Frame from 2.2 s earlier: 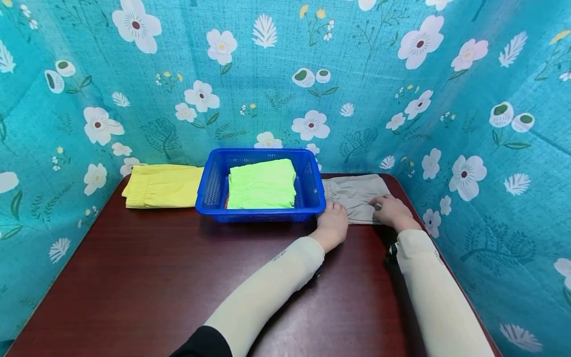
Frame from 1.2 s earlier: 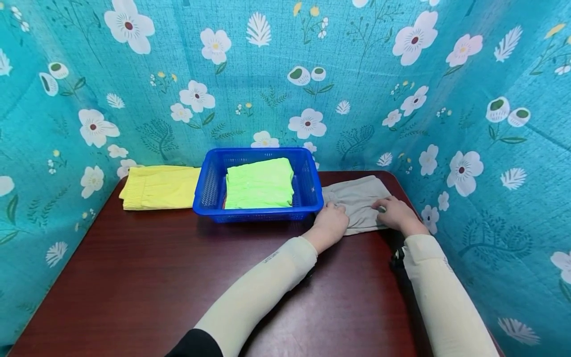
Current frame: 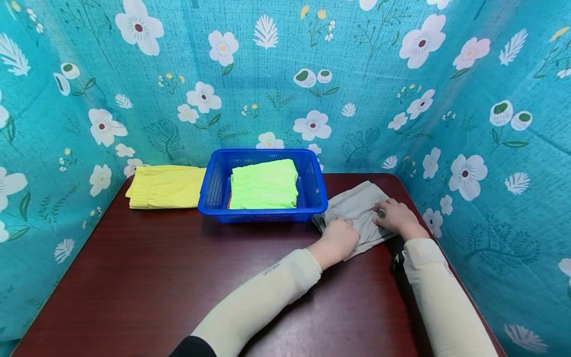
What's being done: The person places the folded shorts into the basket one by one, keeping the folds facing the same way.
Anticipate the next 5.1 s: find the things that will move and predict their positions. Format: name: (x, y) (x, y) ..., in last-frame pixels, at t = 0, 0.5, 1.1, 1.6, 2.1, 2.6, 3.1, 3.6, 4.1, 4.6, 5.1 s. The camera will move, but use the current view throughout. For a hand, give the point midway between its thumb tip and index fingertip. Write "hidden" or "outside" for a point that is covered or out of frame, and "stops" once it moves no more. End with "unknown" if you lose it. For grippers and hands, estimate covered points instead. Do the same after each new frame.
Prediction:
folded gray shorts: (357, 216) (355, 222) (351, 228) (348, 234) (340, 240) (332, 244) (323, 248) (313, 251) (303, 252) (292, 254) (281, 256)
left hand: (354, 244) (356, 247) (349, 255) (342, 263) (331, 266) (320, 268) (308, 271) (295, 271) (283, 271) (270, 271) (255, 268)
right hand: (379, 215) (377, 218) (374, 225) (370, 232) (364, 239) (359, 244) (351, 250) (341, 253) (333, 256) (322, 260) (310, 263)

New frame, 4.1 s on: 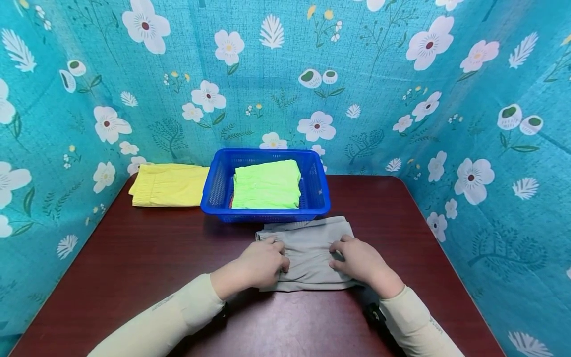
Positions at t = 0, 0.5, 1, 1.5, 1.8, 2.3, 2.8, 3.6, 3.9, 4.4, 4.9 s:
folded gray shorts: (305, 254) (294, 256) (283, 257) stops
left hand: (285, 272) (271, 272) (257, 268) (251, 265) (252, 259) (253, 248) (241, 244) (241, 239) (245, 243) (246, 248) (255, 247)
right hand: (336, 259) (324, 262) (312, 265) (311, 264) (312, 263) (316, 258) (326, 246) (329, 255) (332, 250) (328, 243) (328, 241)

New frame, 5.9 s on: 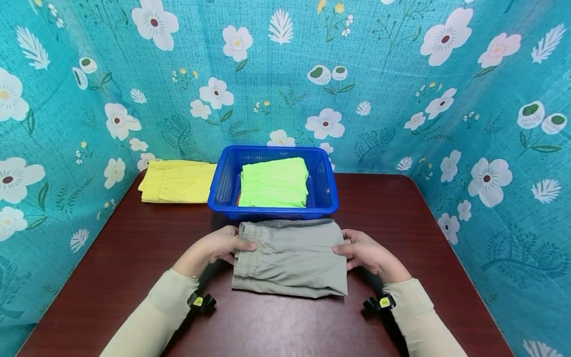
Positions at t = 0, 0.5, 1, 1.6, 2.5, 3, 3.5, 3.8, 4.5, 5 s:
folded gray shorts: (290, 258) (293, 258) (292, 257) (292, 254) (287, 238) (282, 226) (280, 214) (279, 208) (278, 196) (276, 185)
left hand: (260, 247) (260, 245) (257, 242) (253, 236) (244, 221) (242, 211) (237, 198) (237, 191) (238, 177) (239, 169)
right hand: (338, 244) (343, 245) (346, 247) (348, 239) (344, 222) (339, 210) (335, 198) (333, 193) (329, 182) (327, 171)

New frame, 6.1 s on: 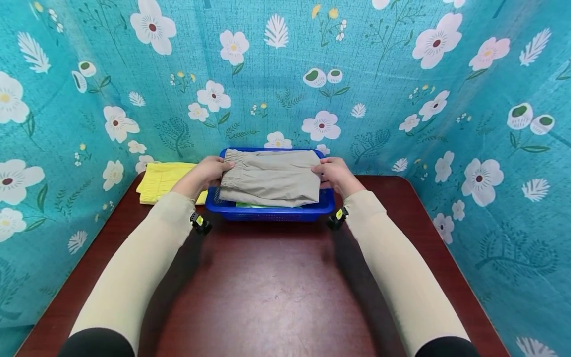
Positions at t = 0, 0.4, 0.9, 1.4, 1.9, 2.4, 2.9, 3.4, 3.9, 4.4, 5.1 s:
left hand: (237, 163) (239, 166) (238, 164) (240, 169) (238, 175) (237, 180) (236, 175) (237, 174) (236, 176) (230, 181) (214, 177)
right hand: (318, 165) (317, 167) (316, 168) (315, 174) (316, 172) (313, 179) (310, 182) (307, 187) (309, 187) (307, 181) (304, 186)

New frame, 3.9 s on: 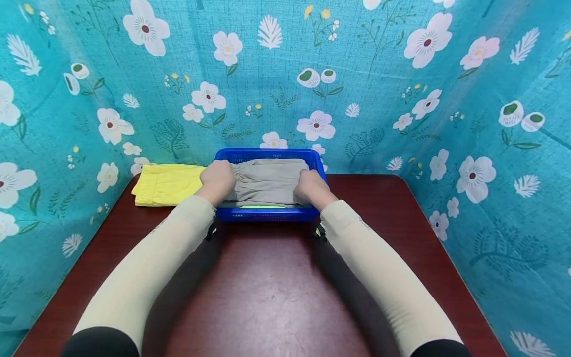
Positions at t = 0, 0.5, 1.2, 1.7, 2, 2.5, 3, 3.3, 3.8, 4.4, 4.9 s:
left hand: (231, 176) (226, 182) (209, 177) (193, 180) (189, 184) (186, 187) (187, 185) (186, 189) (189, 193) (188, 198) (183, 206)
right hand: (304, 186) (302, 181) (299, 185) (296, 187) (293, 190) (269, 202) (246, 222) (242, 232) (238, 238) (232, 241) (226, 244)

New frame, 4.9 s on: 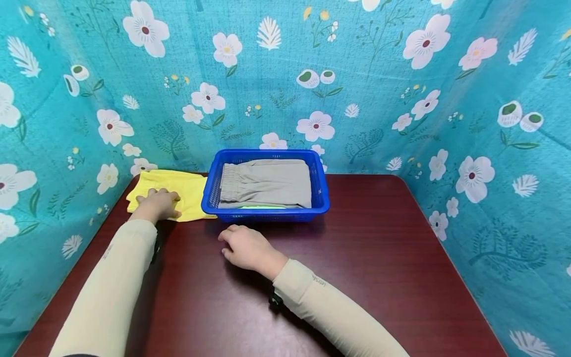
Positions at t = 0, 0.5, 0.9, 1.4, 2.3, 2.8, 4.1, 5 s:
folded yellow shorts: (171, 194) (170, 203) (170, 208) (171, 211) (171, 216) (173, 220) (181, 234) (185, 242)
left hand: (183, 207) (179, 216) (177, 223) (175, 228) (172, 231) (176, 229) (186, 244) (191, 252)
right hand: (225, 245) (218, 244) (213, 244) (204, 243) (197, 249) (195, 259) (206, 274) (215, 278)

